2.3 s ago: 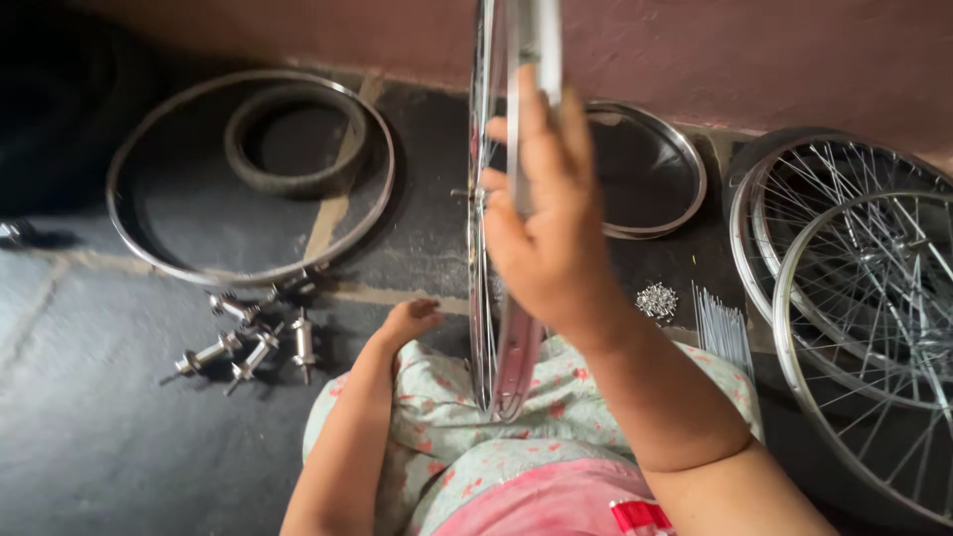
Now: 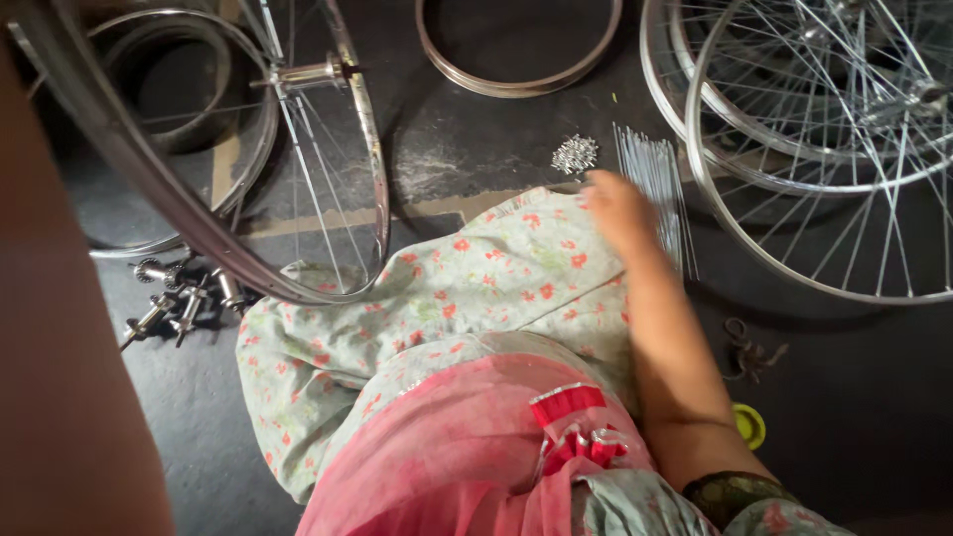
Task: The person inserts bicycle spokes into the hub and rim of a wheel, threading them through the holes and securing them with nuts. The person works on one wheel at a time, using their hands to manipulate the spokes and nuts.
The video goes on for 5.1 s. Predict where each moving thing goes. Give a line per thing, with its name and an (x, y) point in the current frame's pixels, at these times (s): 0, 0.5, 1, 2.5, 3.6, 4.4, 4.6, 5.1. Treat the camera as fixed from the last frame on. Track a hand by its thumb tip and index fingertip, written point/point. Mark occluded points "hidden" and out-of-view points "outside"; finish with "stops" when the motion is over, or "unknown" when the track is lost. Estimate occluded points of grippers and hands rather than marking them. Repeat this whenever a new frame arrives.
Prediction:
partly spoked bicycle wheel: hidden hidden (281, 124) (274, 31) (287, 75) (297, 75) stops
thin steel spoke: hidden hidden hidden (575, 72) (403, 69) (199, 181) (232, 173) (241, 169)
right hand: (591, 193)/(595, 177) (656, 213)/(705, 193) (662, 223)/(681, 234) (587, 61)/(588, 60) (386, 86)/(387, 73) (382, 97)/(389, 61) stops

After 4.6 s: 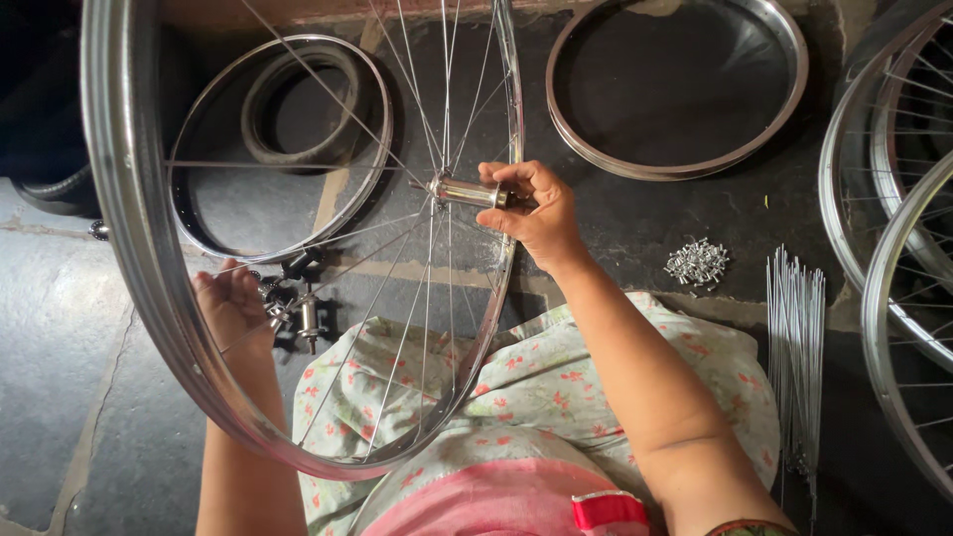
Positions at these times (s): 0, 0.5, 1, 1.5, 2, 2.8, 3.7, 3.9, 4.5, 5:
partly spoked bicycle wheel: (390, 186) (394, 184) (396, 184) (388, 182) (388, 184) (391, 184) (341, 267) (352, 267) (360, 298) (342, 309)
thin steel spoke: (320, 243) (330, 239) (335, 233) (354, 211) (369, 208) (551, 213) (573, 207) (575, 209) (606, 234) (546, 358)
left hand: (194, 273)/(218, 265) (214, 260)/(226, 256) (228, 248)/(240, 245) (272, 211)/(280, 210) (273, 203)/(279, 202) (300, 228)/(312, 181) (280, 438)/(152, 310) (289, 437)/(156, 311) (301, 449)/(175, 339) (272, 419)/(137, 318)
right hand: (481, 219)/(496, 180) (480, 216)/(496, 180) (482, 220)/(496, 180) (482, 224)/(493, 180) (483, 226)/(492, 182) (487, 225)/(495, 179) (569, 208)/(575, 208) (565, 210)/(569, 206) (586, 234)/(596, 233) (792, 321)/(832, 307)

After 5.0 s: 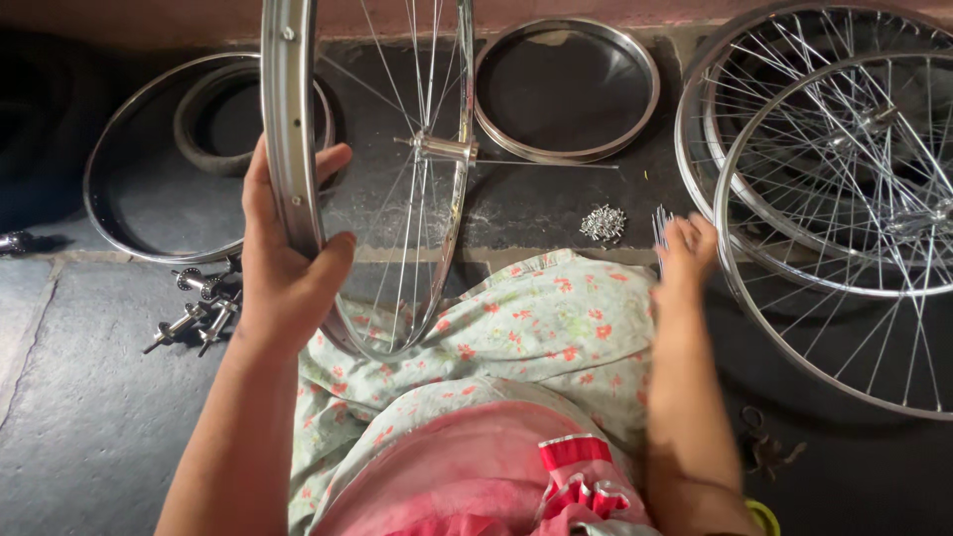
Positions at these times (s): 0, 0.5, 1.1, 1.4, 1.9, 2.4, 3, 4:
partly spoked bicycle wheel: (399, 144) (383, 141) (361, 119) (372, 110) (370, 107) (359, 114) (361, 115) (363, 123)
thin steel spoke: hidden hidden (693, 158) (611, 107) (545, 125) (581, 141) (553, 146) (535, 135)
left hand: (339, 244)/(274, 135) (287, 221)/(226, 103) (219, 170)/(155, 68) (233, 159)/(171, 65) (237, 182)/(170, 73) (231, 188)/(150, 93) (232, 195)/(151, 101) (242, 226)/(158, 141)
right hand: (670, 221)/(693, 213) (688, 299)/(696, 302) (681, 222)/(675, 204) (617, 122)/(607, 108) (585, 123)/(573, 120) (578, 129)/(585, 118) (556, 136)/(552, 121) (555, 135)/(569, 133)

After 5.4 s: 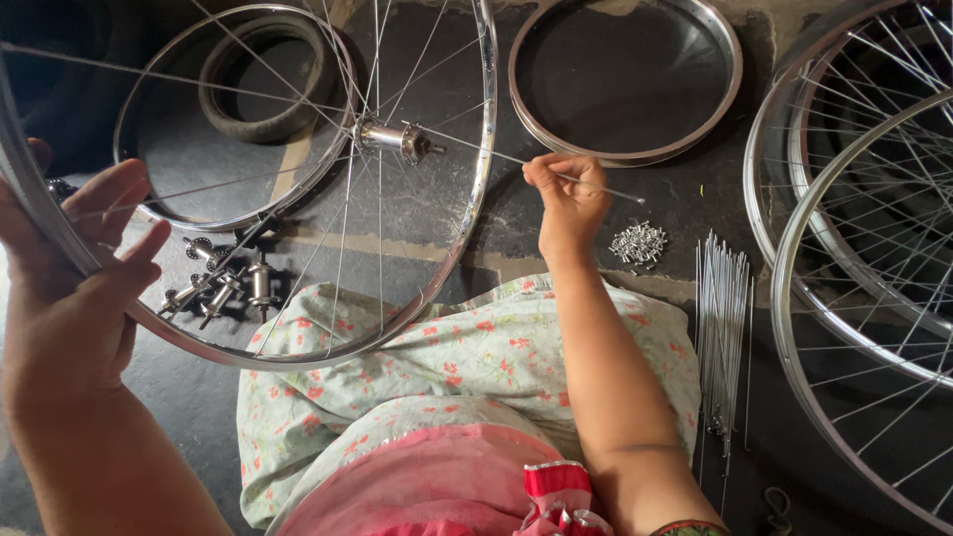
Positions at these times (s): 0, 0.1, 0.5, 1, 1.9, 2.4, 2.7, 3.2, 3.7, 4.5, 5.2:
partly spoked bicycle wheel: (320, 134) (319, 133) (327, 132) (388, 137) (392, 144) (385, 149) (383, 151) (376, 148) (394, 146) (435, 122) (419, 91)
thin steel spoke: (524, 162) (516, 166) (486, 163) (464, 145) (339, 127) (321, 103) (337, 89) (367, 61) hidden hidden hidden
left hand: (145, 266)/(33, 162) (147, 265)/(32, 163) (179, 296)/(58, 198) (318, 350)/(232, 311) (284, 104)/(290, 108) (218, 57)/(217, 63) outside outside (238, 176)/(258, 141) (216, 179)/(156, 55) (197, 66)/outside
right hand: (535, 164)/(554, 170) (526, 170)/(546, 174) (507, 173)/(510, 171) (473, 166)/(482, 138) (487, 177)/(491, 141) (476, 183)/(475, 147) (469, 185)/(468, 147) (467, 192)/(469, 149) (477, 182)/(474, 158) (486, 184)/(492, 182) (477, 191)/(466, 189)

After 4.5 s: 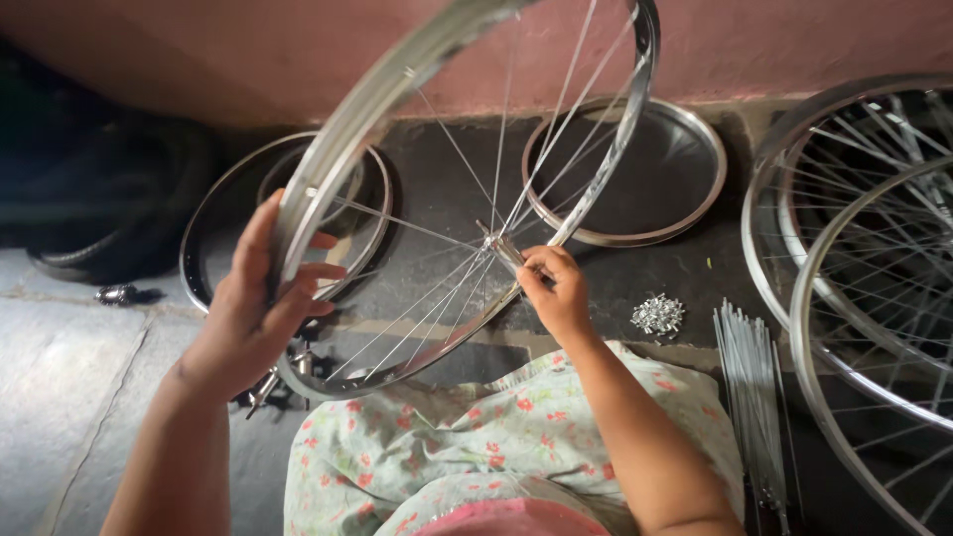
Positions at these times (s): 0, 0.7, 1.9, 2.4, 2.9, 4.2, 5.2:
partly spoked bicycle wheel: (479, 223) (468, 201) (425, 214) (414, 209) (403, 205) (395, 218) (373, 207)
left hand: (310, 282)/(278, 192) (303, 196)/(275, 102) (315, 63)/outside unknown
right hand: (520, 270)/(525, 268) (513, 277)/(503, 276) (450, 237)/(438, 242) (432, 187)/(415, 172) (426, 198)/(426, 193) (425, 200)/(435, 207) (430, 202)/(438, 206)

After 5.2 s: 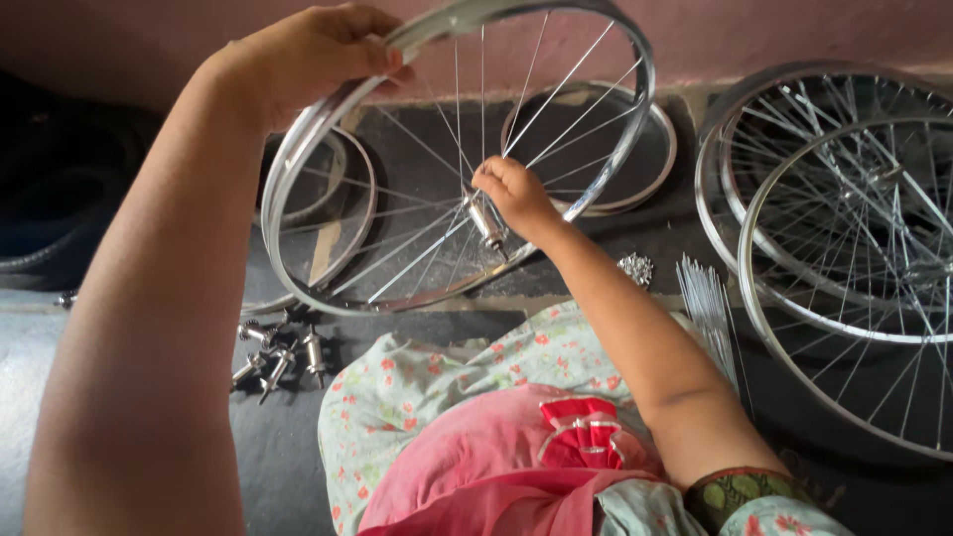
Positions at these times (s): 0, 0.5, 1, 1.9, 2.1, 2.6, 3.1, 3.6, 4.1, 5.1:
partly spoked bicycle wheel: (468, 182) (477, 180) (466, 197) (436, 217) (443, 216) (448, 206) (413, 189) (394, 160) (418, 174) (482, 214)
small silver spoke nut: hidden hidden hidden hidden hidden hidden hidden hidden (603, 276) (552, 389)
left hand: (398, 53)/(410, 52) (422, 42)/(417, 64) (397, 106)/(393, 111) (381, 303)/(390, 249) (389, 312)/(398, 256) (367, 321)/(366, 263) (366, 340)/(352, 283) (321, 238)/(313, 187) (387, 271)/(380, 209) (535, 278)/(547, 272)
right hand: (477, 180)/(481, 184) (505, 178)/(497, 185) (496, 210)/(484, 204) (464, 271)/(455, 258) (454, 291)/(442, 283) (487, 292)/(471, 283) (644, 278)/(647, 276) (636, 292)/(639, 286) (594, 277)/(593, 273) (551, 392)/(550, 385)

